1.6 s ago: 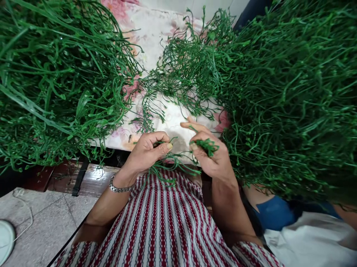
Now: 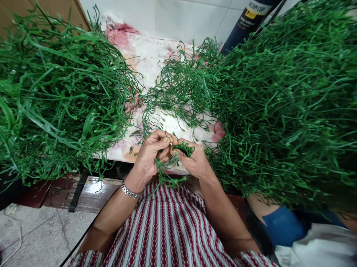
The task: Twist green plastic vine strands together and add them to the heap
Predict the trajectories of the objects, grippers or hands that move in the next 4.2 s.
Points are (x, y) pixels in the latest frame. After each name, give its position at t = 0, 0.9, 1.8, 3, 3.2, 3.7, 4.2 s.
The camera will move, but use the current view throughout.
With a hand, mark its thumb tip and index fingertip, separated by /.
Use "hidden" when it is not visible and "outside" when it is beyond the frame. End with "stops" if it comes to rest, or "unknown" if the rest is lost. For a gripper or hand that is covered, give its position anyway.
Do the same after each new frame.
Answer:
bundle of green plastic vine strands: (185, 150) (189, 158) (187, 150) (178, 153) (180, 154) (182, 153) (178, 158)
small bunch of green plastic vine strands: (166, 168) (166, 152) (168, 146) (167, 149) (166, 151) (165, 158) (159, 165)
left hand: (172, 138)/(169, 142) (172, 124)/(168, 130) (165, 122)/(161, 125) (164, 148)/(169, 139) (167, 148)/(170, 145) (169, 151)/(170, 154) (171, 156)/(164, 160)
right hand: (172, 150)/(176, 155) (182, 152)/(175, 147) (175, 148)/(176, 146) (171, 153)/(170, 147) (172, 152)/(171, 147) (170, 154)/(171, 151) (171, 159)/(171, 155)

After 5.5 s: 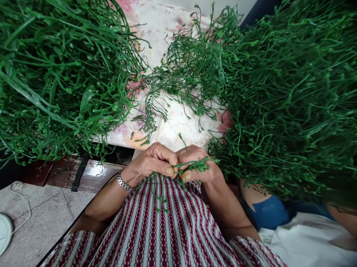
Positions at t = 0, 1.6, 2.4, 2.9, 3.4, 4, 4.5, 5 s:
small bunch of green plastic vine strands: (162, 185) (170, 160) (179, 156) (180, 154) (182, 147) (176, 143) (174, 146) (176, 149)
left hand: (175, 172)/(173, 175) (171, 146)/(168, 147) (180, 149)/(176, 149) (181, 146)/(179, 148) (183, 144)/(179, 146) (177, 147)/(176, 145) (176, 151)/(171, 149) (171, 151)/(172, 153)

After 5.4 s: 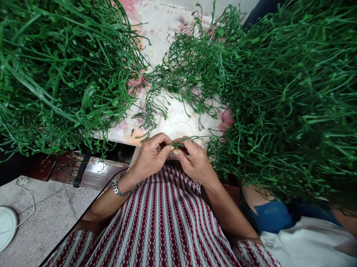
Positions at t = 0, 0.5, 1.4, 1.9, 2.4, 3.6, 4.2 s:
small bunch of green plastic vine strands: (176, 146) (176, 149) (178, 177) (175, 165) (176, 153) (179, 155) (172, 130)
left hand: (171, 146)/(170, 148) (168, 153)/(171, 157) (169, 177)/(161, 179) (173, 171)/(167, 172) (176, 155)/(169, 158) (175, 163)/(172, 164) (177, 123)/(170, 129)
right hand: (173, 150)/(174, 148) (176, 153)/(178, 155) (176, 179)/(190, 181) (177, 170)/(182, 176) (177, 154)/(179, 158) (188, 149)/(195, 160) (168, 136)/(172, 131)

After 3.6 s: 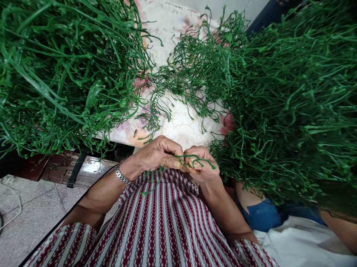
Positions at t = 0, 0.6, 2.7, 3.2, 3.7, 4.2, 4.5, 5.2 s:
small bunch of green plastic vine strands: (187, 160) (179, 134) (283, 174) hidden hidden hidden hidden hidden
left hand: (184, 168)/(179, 169) (185, 127)/(177, 133) unknown
right hand: (197, 154)/(202, 165) (175, 139)/(178, 134) (262, 165)/(271, 147) unknown

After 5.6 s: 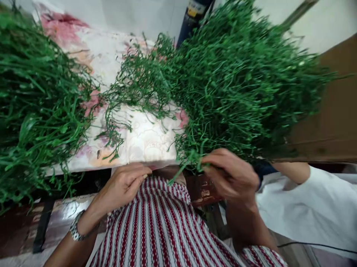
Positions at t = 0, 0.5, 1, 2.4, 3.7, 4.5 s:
loose cluster of green plastic vine strands: (113, 135) (113, 135) (113, 135) (138, 147) (132, 157) (140, 158)
left hand: (143, 175)/(153, 174) (138, 173)/(149, 163) (130, 142)/(133, 134) (136, 138)/(138, 138) (128, 155)/(132, 153) (133, 158)/(142, 155)
right hand: (205, 165)/(200, 160) (268, 119)/(270, 109) (187, 158)/(181, 152) (143, 142)/(140, 141) (151, 137)/(144, 133) (143, 155)/(140, 154)

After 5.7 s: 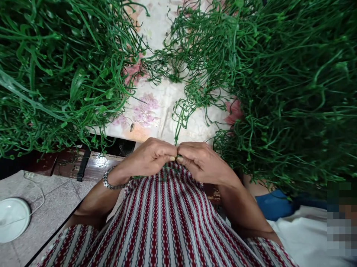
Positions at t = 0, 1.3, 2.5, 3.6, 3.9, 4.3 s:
loose cluster of green plastic vine strands: (172, 163) (172, 150) (170, 173) (173, 152) (176, 151) (174, 150)
left hand: (172, 155)/(165, 167) (169, 143)/(176, 133) (173, 149)/(168, 160) (175, 134)/(166, 145) (175, 137)/(163, 149) (172, 135)/(164, 146)
right hand: (178, 156)/(185, 164) (172, 147)/(171, 146) (176, 154)/(175, 161) (175, 146)/(173, 149) (170, 149)/(177, 156) (170, 150)/(169, 146)

